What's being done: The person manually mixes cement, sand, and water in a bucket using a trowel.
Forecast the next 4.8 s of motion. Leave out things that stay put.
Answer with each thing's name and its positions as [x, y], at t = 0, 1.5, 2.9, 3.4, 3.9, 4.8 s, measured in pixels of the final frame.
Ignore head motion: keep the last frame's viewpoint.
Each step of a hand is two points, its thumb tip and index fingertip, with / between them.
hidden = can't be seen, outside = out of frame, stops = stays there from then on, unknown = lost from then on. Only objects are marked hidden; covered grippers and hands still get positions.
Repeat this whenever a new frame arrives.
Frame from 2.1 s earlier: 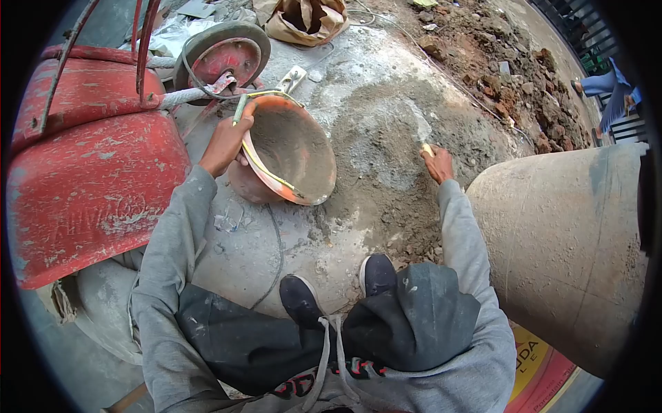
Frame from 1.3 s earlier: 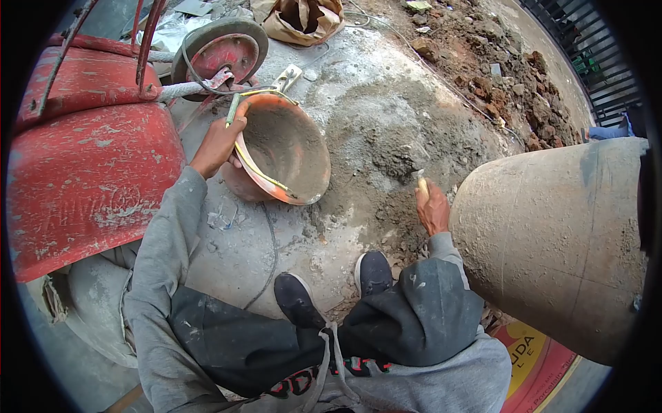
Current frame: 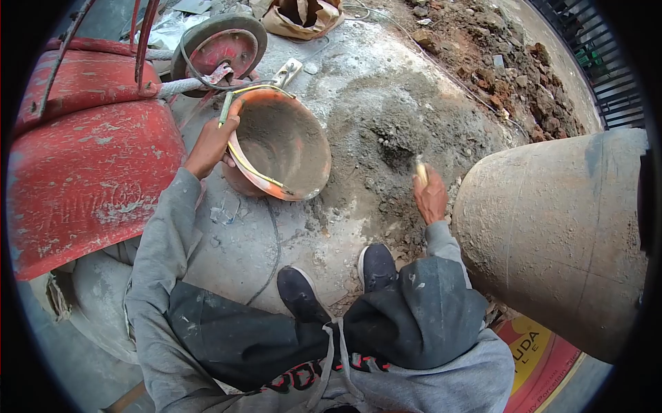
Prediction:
wooden-handled trowel: [419, 161] [354, 141] [411, 127] [419, 132] [406, 161] [437, 113]
left hand: [237, 117]/[238, 132] [213, 130]/[216, 146] [217, 128]/[221, 144] [215, 126]/[220, 144] [222, 123]/[225, 139] [217, 127]/[219, 141]
right hand: [418, 175]/[428, 163] [361, 148]/[353, 152] [416, 147]/[420, 135] [426, 150]/[431, 140] [408, 170]/[412, 165] [436, 122]/[441, 122]

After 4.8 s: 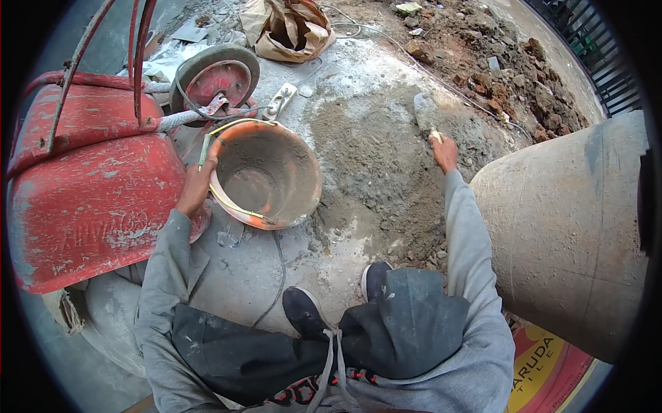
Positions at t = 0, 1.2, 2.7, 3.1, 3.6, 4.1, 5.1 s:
orange plastic bucket: [265, 174] [257, 178] [223, 206] [221, 187] [232, 167] [234, 164] [233, 160]
wooden-handled trowel: [431, 126] [439, 180] [298, 52] [294, 43] [294, 42] [302, 40] [290, 43]
left hand: [214, 158]/[217, 171] [209, 157]/[212, 174] [228, 182]/[225, 171] [231, 168]/[227, 174] [234, 151]/[231, 151] [227, 157]/[226, 164] [229, 144]/[229, 151]
right hand: [431, 135]/[437, 134] [438, 194]/[447, 188] [300, 62]/[316, 57] [297, 46]/[306, 42] [296, 46]/[301, 44] [295, 42]/[303, 45] [293, 39]/[291, 47]

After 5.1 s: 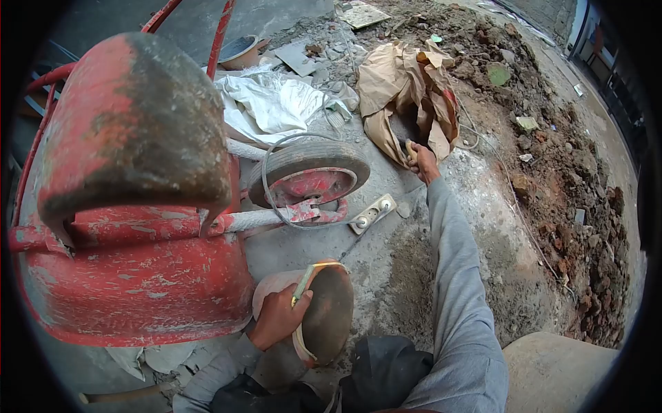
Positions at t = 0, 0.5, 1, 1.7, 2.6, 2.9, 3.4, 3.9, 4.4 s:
orange plastic bucket: [308, 312] [306, 316] [287, 333] [296, 338] [303, 352] [305, 352] [302, 352] [290, 354] [288, 347]
wooden-handled trowel: [409, 145] [424, 166] [450, 339] [451, 325] [406, 337] [375, 275] [419, 313] [410, 238] [420, 340]
left hand: [310, 296]/[305, 291] [310, 291]/[305, 291] [305, 308]/[305, 304] [304, 318]/[301, 312] [298, 339]/[294, 328] [301, 337]/[296, 327] [300, 337]/[296, 329] [298, 345]/[296, 327] [304, 343]/[302, 329]
right hand: [413, 142]/[409, 150] [438, 173]/[433, 179] [449, 355]/[456, 345] [442, 346]/[457, 335] [403, 347]/[394, 343] [374, 275]/[370, 279] [417, 318]/[407, 313] [416, 236]/[409, 240] [432, 340]/[421, 353]

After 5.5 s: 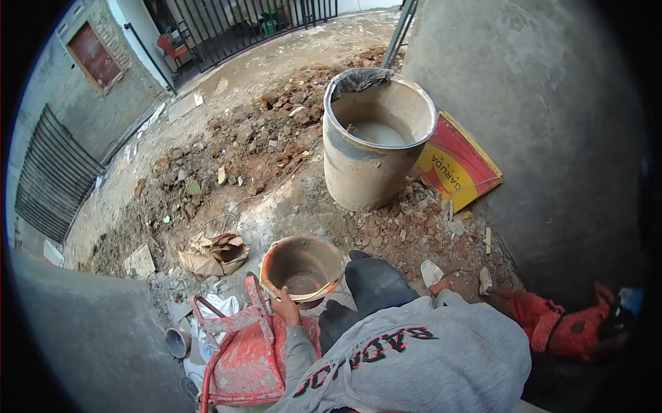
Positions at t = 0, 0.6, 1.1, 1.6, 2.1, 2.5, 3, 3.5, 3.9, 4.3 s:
orange plastic bucket: [302, 271] [281, 283] [242, 305] [273, 281] [372, 133] [398, 98] [375, 130] [376, 155] [383, 151] [398, 110]
wooden-handled trowel: [433, 279] [431, 332] [436, 330] [441, 327] hidden hidden hidden hidden hidden hidden
left hand: [283, 288]/[276, 283] [258, 303]/[246, 291] [223, 334]/[212, 323] [240, 306]/[221, 290] [331, 142]/[328, 145] [382, 84]/[376, 89] [376, 121]/[373, 122] [388, 151]/[385, 152] [372, 147]/[370, 151] [383, 113]/[380, 115]
right hand: [428, 288]/[429, 286] [421, 343]/[421, 342] [423, 359]/[424, 358] [426, 327]/[427, 326] [445, 298]/[445, 298] [458, 290]/[459, 291] [473, 273]/[474, 278] [499, 263]/[502, 269] [496, 253]/[498, 259] [502, 246]/[504, 249]

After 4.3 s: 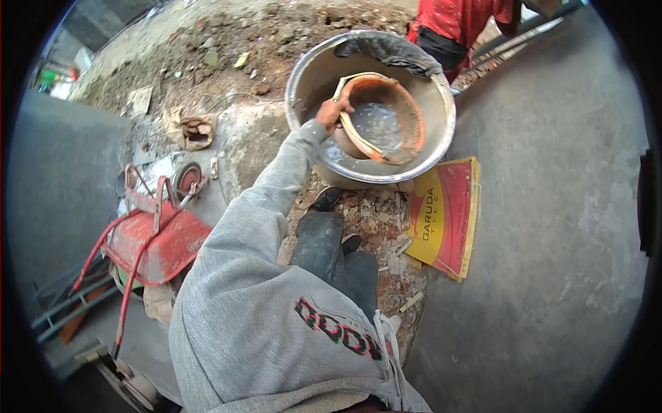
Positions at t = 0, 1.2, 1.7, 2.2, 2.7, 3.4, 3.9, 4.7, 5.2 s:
orange plastic bucket: [379, 119] [219, 212] [235, 206] [232, 189] [237, 180] stops
wooden-handled trowel: hidden [289, 184] [263, 161] [271, 171] [276, 170] [273, 164] [263, 167] [276, 171] [276, 171]
left hand: [350, 109]/[347, 109] [209, 229]/[209, 230] [224, 220]/[225, 221] [217, 196]/[218, 198] [226, 181]/[225, 181] [226, 180]/[225, 181] [221, 186]/[221, 187] [227, 178]/[227, 180] [230, 177]/[230, 179]
right hand: [382, 335]/[384, 337] [293, 192]/[298, 186] [270, 167]/[269, 161] [279, 176]/[277, 170] [282, 177]/[281, 171] [276, 167]/[278, 167] [266, 165]/[267, 172] [280, 170]/[280, 177] [281, 170]/[281, 177]

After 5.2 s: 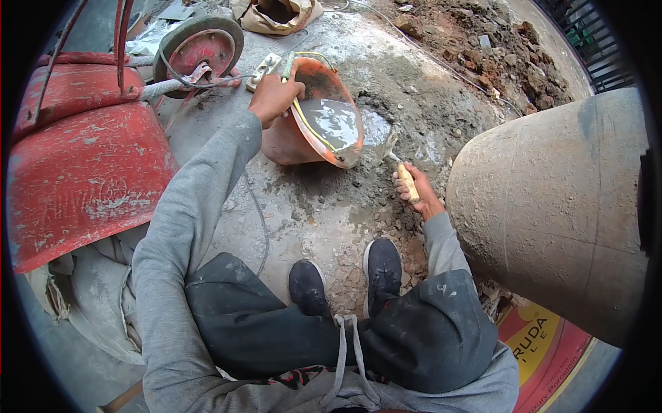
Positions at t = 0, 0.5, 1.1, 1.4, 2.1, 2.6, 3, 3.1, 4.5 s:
orange plastic bucket: [313, 114] [314, 114] [300, 113] [274, 119] [258, 131] [259, 131] [258, 132] [259, 131] [313, 116]
wooden-handled trowel: [394, 157] [395, 157] [398, 179] [375, 203] [390, 123] [390, 101] [388, 118] [389, 117] [434, 165]
left hand: [302, 91]/[295, 97] [306, 94]/[300, 100] [260, 97]/[258, 100] [223, 119]/[223, 120] [210, 144]/[211, 148] [209, 144]/[211, 148] [210, 145]/[211, 148] [210, 145]/[211, 147] [296, 94]/[288, 98]
right hand: [407, 162]/[396, 176] [407, 162]/[396, 175] [410, 187]/[406, 195] [391, 216]/[390, 215] [400, 143]/[404, 135] [396, 115]/[397, 114] [397, 128]/[399, 127] [397, 128]/[399, 127] [432, 171]/[439, 166]

